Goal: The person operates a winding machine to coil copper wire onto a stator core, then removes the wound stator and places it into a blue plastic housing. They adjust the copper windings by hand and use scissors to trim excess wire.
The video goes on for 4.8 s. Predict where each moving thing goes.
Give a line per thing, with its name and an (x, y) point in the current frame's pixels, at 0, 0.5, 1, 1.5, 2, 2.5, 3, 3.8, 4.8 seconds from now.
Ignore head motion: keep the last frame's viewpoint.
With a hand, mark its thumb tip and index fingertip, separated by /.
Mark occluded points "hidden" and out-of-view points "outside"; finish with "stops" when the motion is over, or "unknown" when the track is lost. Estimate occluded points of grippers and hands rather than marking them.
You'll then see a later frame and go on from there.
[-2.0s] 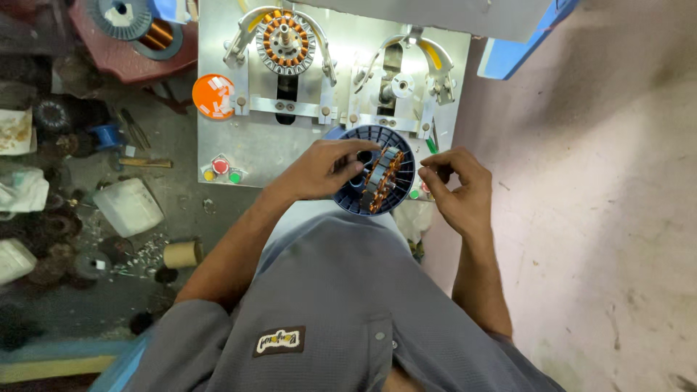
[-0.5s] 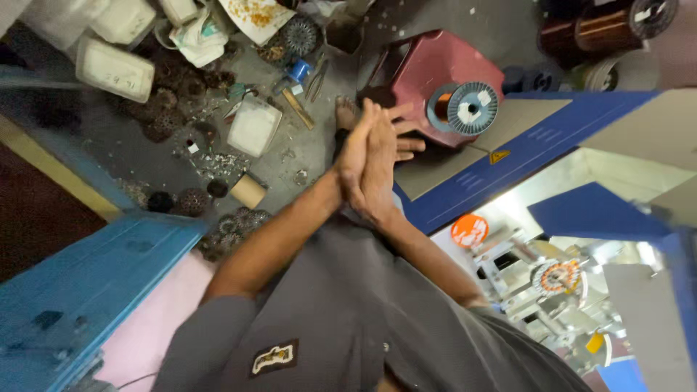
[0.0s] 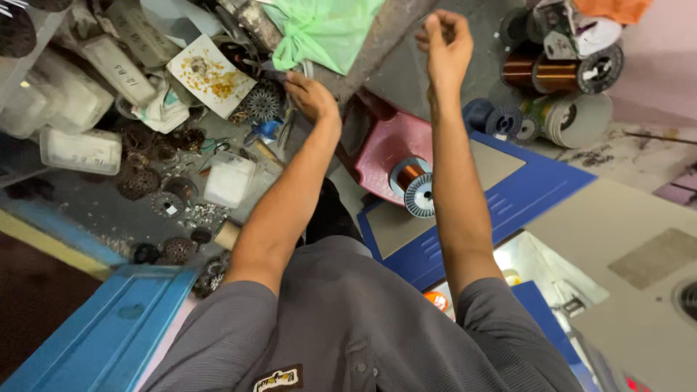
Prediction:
blue-handled scissors: (307, 70) (316, 57) (332, 120) (417, 301) outside outside outside outside outside
green plastic bag: (325, 29) (349, 8) (390, 32) (465, 114) hidden hidden hidden hidden hidden
left hand: (291, 71)/(294, 76) (305, 68)/(307, 72) (303, 144)/(303, 160) (394, 279)/(381, 287) outside outside outside outside outside
right hand: (433, 16)/(436, 13) outside (418, 20)/(434, 11) (438, 337)/(439, 322) outside outside outside outside outside

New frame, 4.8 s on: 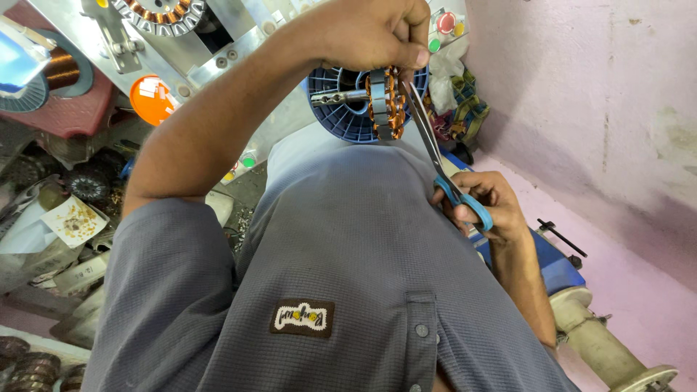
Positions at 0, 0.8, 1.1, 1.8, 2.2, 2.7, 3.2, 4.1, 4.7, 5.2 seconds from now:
copper-wound stator with shaft: (384, 101) (387, 106) (382, 102) (378, 127) (461, 115) stops
left hand: (427, 59)/(416, 60) (427, 64)/(415, 61) (434, 47)/(423, 49) (304, 160)/(306, 163) (322, 194)/(319, 195) (339, 226)/(335, 226) (324, 192)/(326, 185) (339, 201)/(339, 197) (329, 181)/(332, 176) (334, 188)/(336, 188)
right hand: (460, 212)/(438, 196) (453, 205)/(436, 193) (451, 203)/(440, 185) (398, 66)/(401, 53) (488, 49)/(501, 37) (347, 224)/(337, 219) (346, 194)/(344, 195) (346, 202)/(345, 196) (336, 179)/(339, 171) (352, 196)/(344, 198)

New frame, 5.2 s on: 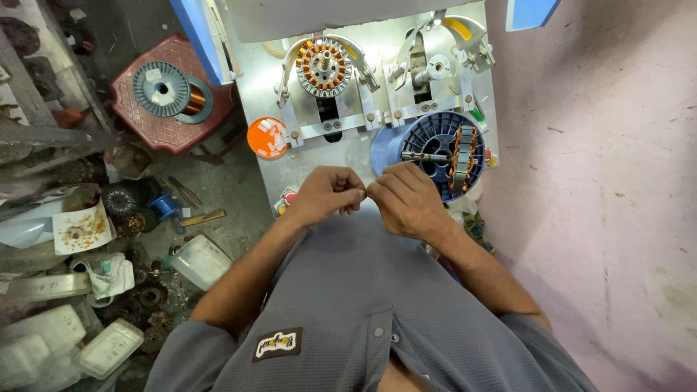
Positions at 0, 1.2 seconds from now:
left hand: (362, 193)/(362, 196) (374, 176)/(373, 174)
right hand: (377, 193)/(373, 188) (417, 164)/(414, 158)

